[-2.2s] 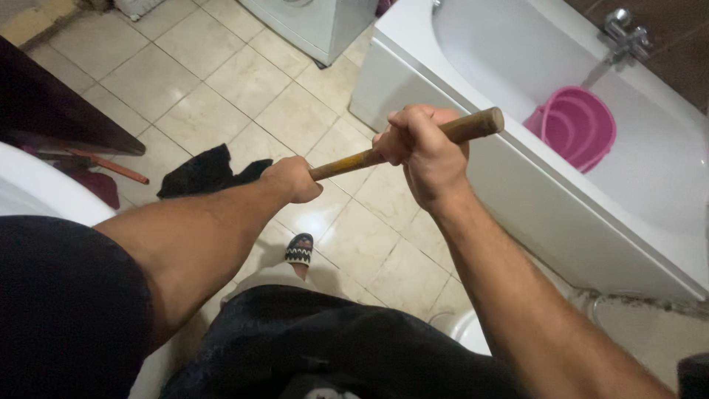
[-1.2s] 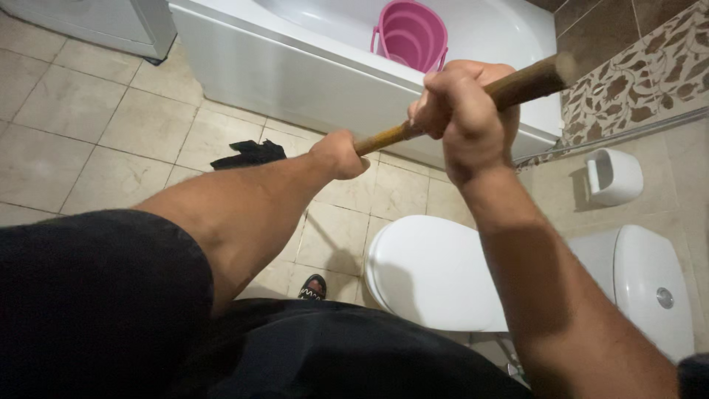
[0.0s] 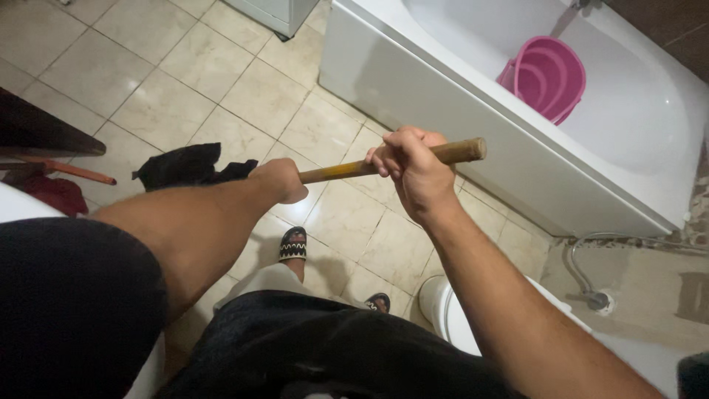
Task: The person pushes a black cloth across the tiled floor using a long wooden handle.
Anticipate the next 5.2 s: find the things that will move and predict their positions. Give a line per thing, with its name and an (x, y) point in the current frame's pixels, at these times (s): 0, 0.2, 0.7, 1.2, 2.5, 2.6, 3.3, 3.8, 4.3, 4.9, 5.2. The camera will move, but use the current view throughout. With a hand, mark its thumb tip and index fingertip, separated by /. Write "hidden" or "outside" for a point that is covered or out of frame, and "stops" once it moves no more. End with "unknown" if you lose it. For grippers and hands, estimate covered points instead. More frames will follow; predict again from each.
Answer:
long wooden mop handle: (327, 174) (331, 176) (491, 165) (665, 230) (353, 166) (366, 166) (548, 199) (491, 224) (357, 258) (488, 227) (600, 235)
black floor cloth: (188, 166) (188, 173) (374, 154) (555, 183) (224, 183) (234, 187) (437, 201) (369, 242) (240, 319) (366, 246) (485, 223)
left hand: (296, 191)/(288, 182) (303, 195)/(294, 187) (452, 168)/(443, 168) (591, 236)/(576, 223) (333, 188)/(317, 179) (349, 186)/(333, 182) (507, 202)/(495, 199) (452, 234)/(431, 223) (342, 273)/(326, 267) (446, 232)/(431, 224) (544, 227)/(531, 221)
right hand: (391, 134)/(401, 159) (399, 130)/(409, 155) (612, 153)/(604, 190) outside (419, 104)/(425, 129) (438, 102)/(451, 132) (679, 184)/(673, 228) (616, 179)/(636, 216) (399, 214)/(417, 238) (611, 204)/(616, 238) outside

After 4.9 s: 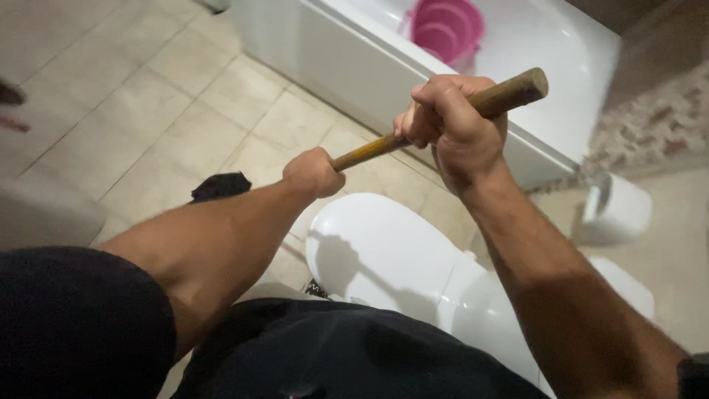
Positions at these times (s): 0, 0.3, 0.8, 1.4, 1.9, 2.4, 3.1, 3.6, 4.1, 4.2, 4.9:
long wooden mop handle: (357, 156) (465, 153) (585, 181) (381, 144) (299, 145) (296, 122) (138, 80) (49, 48) outside (8, 14) outside
black floor cloth: (222, 186) (352, 151) (498, 160) (285, 147) (180, 178) (185, 134) (11, 66) outside outside outside outside
left hand: (338, 179)/(326, 174) (436, 165)/(426, 164) (535, 198)/(518, 177) (351, 167)/(341, 161) (291, 164)/(284, 164) (291, 144)/(289, 142) (179, 99)/(165, 93) (101, 70)/(88, 68) (68, 55)/(49, 49) (66, 44)/(52, 41) (54, 31)/(47, 27)
right hand: (426, 87)/(433, 123) (567, 116)/(562, 162) outside (457, 95)/(460, 134) (340, 79)/(351, 122) (311, 64)/(324, 112) (104, 53)/(137, 88) (3, 26)/(55, 46) outside outside outside

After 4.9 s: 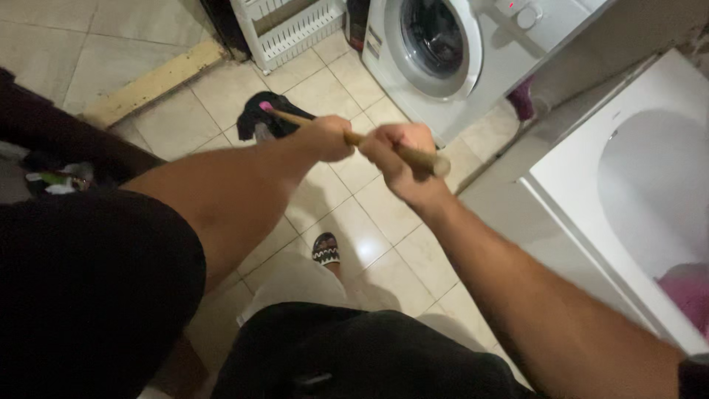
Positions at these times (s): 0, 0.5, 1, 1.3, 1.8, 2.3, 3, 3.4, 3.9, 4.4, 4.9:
long wooden mop handle: (352, 137) (353, 147) (394, 173) (455, 197) (524, 198) (473, 132) (418, 141) (434, 169) (568, 235) (626, 295) (583, 214)
black floor cloth: (269, 115) (265, 129) (279, 147) (334, 170) (428, 161) (415, 74) (333, 82) (327, 117) (441, 182) (519, 220) (517, 149)
left hand: (353, 152)/(348, 145) (348, 155)/(343, 150) (380, 184)/(372, 180) (434, 199)/(417, 194) (484, 194)/(473, 192) (440, 140)/(439, 133) (391, 150)/(384, 143) (411, 174)/(401, 173) (525, 227)/(509, 221) (566, 275)/(556, 269) (529, 204)/(523, 203)
right hand: (366, 144)/(376, 163) (369, 155)/(385, 174) (436, 169)/(446, 202) (536, 195)/(538, 238) (625, 213)/(603, 249) (520, 150)/(505, 157) (464, 152)/(480, 169) (505, 179)/(498, 201) outside/(698, 313) outside (686, 248)/(668, 283)

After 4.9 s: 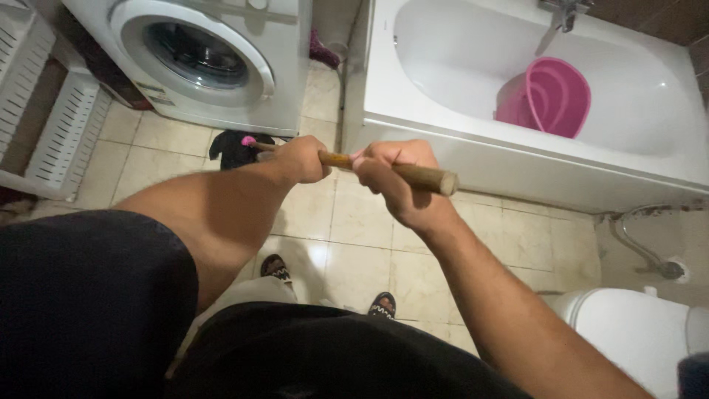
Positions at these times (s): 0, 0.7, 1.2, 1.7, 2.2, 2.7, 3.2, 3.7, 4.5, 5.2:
long wooden mop handle: (336, 160) (291, 118) (269, 159) (315, 192) (422, 215) (380, 221) (271, 245) (262, 251) (489, 186) (282, 281)
black floor cloth: (238, 149) (187, 97) (166, 137) (181, 218) (305, 237) (261, 237) (137, 284) (100, 333) (366, 215) (148, 379)
left hand: (322, 168)/(321, 169) (279, 139)/(280, 132) (254, 176)/(253, 172) (309, 203)/(300, 197) (408, 218)/(397, 216) (363, 228)/(349, 220) (264, 253)/(256, 252) (260, 261)/(255, 259) (463, 195)/(450, 184) (271, 305)/(262, 298)
right hand: (363, 159)/(381, 190) (310, 99)/(318, 127) (284, 159)/(309, 176) (347, 178)/(372, 204) (487, 213)/(502, 250) (447, 206)/(451, 239) (304, 228)/(313, 251) (286, 225)/(292, 252) (591, 166)/(589, 201) (298, 234)/(312, 254)

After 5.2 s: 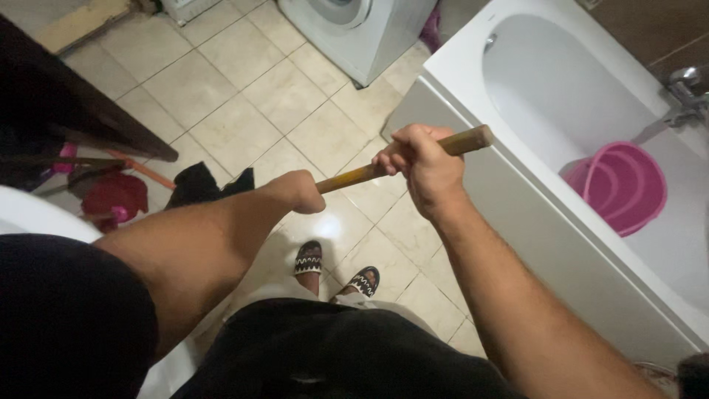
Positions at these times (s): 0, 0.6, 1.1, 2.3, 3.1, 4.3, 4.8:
long wooden mop handle: (343, 180) (427, 184) (625, 263) (348, 198) (566, 271) (428, 265) (419, 267)
black floor cloth: (205, 186) (280, 192) (512, 225) (249, 176) (445, 255) (305, 281) (279, 289)
left hand: (312, 203)/(305, 196) (400, 197)/(386, 190) (575, 257)/(566, 250) (327, 205)/(322, 201) (519, 259)/(509, 255) (399, 277)/(380, 265) (399, 275)/(380, 269)
right hand: (401, 131)/(404, 154) (518, 153)/(513, 191) outside (395, 181)/(398, 209) outside/(703, 340) (513, 224)/(518, 254) (472, 236)/(486, 261)

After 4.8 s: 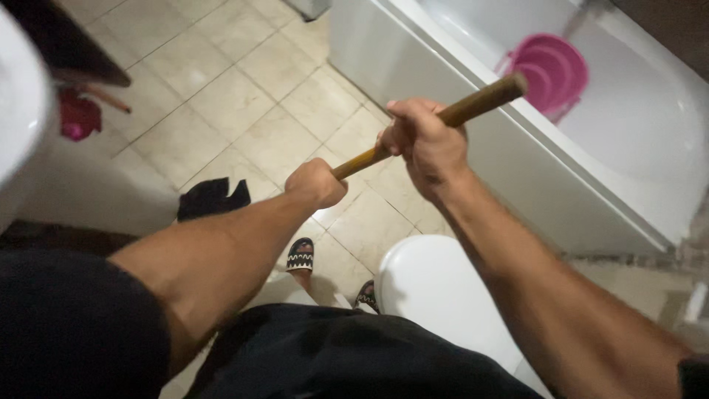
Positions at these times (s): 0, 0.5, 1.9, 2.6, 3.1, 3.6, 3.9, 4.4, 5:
long wooden mop handle: (357, 164) (545, 191) (317, 238) (524, 225) outside (628, 285) (492, 232) (347, 169) (263, 99)
black floor cloth: (211, 198) (443, 189) (203, 288) (402, 234) (604, 260) (528, 245) (396, 206) (251, 148) (161, 75)
left hand: (345, 186)/(327, 185) (526, 200)/(513, 191) (313, 254)/(294, 247) (490, 223)/(475, 217) (655, 300)/(631, 273) (566, 278)/(552, 256) (454, 230)/(448, 220) (353, 179)/(347, 169) (275, 109)/(271, 105)
right hand: (394, 105)/(408, 128) (624, 182)/(625, 219) (332, 195)/(348, 219) (628, 221)/(624, 255) outside outside (574, 240)/(569, 273) (357, 164)/(358, 190) (259, 83)/(266, 109)

